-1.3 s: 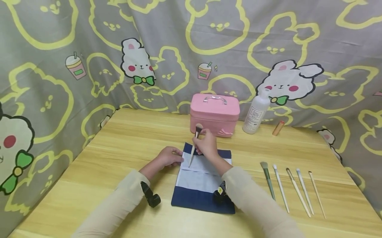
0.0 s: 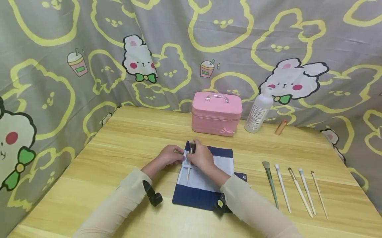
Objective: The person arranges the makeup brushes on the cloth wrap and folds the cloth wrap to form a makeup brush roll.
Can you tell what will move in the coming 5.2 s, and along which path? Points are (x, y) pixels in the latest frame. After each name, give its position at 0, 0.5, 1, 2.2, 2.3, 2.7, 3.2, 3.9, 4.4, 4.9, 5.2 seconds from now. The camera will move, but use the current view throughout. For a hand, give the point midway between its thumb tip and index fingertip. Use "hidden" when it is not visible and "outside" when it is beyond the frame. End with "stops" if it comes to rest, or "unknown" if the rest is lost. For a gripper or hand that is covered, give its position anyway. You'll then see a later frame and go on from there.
large dark-bristled brush with cream handle: (190, 164) (189, 166) (187, 168) stops
right hand: (191, 147) (192, 148) (189, 152) (185, 158) (185, 158) (190, 155) (224, 151) (273, 161) (272, 169) (269, 170) (267, 167)

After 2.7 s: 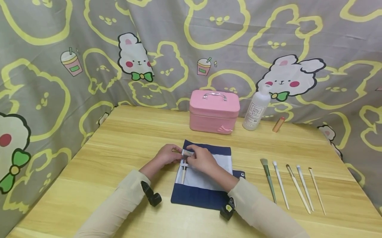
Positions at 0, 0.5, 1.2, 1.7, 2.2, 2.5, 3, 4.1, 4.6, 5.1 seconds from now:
green makeup brush: (270, 182) (270, 182) (270, 182) (270, 183) (268, 182) (267, 180) (255, 171) (210, 154) (204, 144) (202, 147)
right hand: (188, 154) (222, 149) (270, 158) (269, 166) (266, 168) (265, 164) (255, 154) (212, 138) (208, 130) (204, 135)

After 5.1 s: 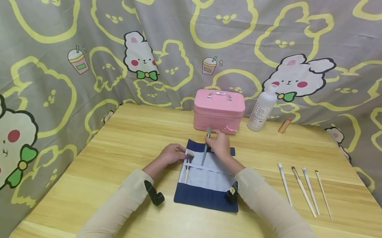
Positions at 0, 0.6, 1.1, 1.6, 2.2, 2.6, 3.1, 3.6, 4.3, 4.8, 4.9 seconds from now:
green makeup brush: (206, 147) (202, 159) (201, 164) (201, 168) stops
right hand: (208, 135) (204, 146) (204, 151) (202, 154) (201, 154) (202, 155) (201, 157) (218, 153) (284, 167) (284, 178) (284, 178)

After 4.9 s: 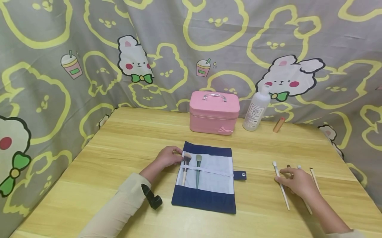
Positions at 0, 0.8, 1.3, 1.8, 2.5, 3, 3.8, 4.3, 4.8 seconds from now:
white makeup brush: (282, 185) (282, 186) (277, 181) (256, 172) (229, 164) (219, 154) (212, 151) (210, 160) (209, 167)
right hand: (279, 176) (280, 178) (276, 171) (255, 162) (230, 154) (219, 145) (213, 144) (211, 150) (212, 154)

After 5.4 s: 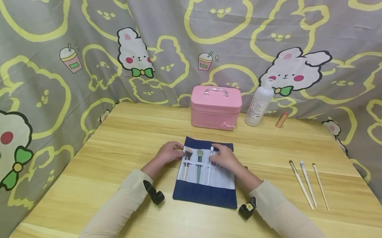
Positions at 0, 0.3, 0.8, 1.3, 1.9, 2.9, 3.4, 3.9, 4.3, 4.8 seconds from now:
small brown-tipped brush with cream handle: (301, 184) (301, 184) (301, 184) (301, 184) hidden (302, 185) (299, 185) (286, 178) (263, 164) (235, 146)
right hand: (211, 152) (210, 154) (209, 158) (212, 156) (264, 153) (297, 171) (296, 173) (284, 164) (264, 150) (240, 135)

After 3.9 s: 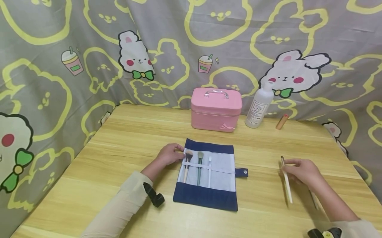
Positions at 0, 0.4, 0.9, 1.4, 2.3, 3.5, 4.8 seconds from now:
small brown-tipped brush with cream handle: (286, 179) (264, 165) (237, 148) (224, 147) (218, 168) (218, 172) (218, 174)
right hand: (284, 166) (264, 152) (241, 137) (228, 138) (218, 153) (216, 158) (216, 158)

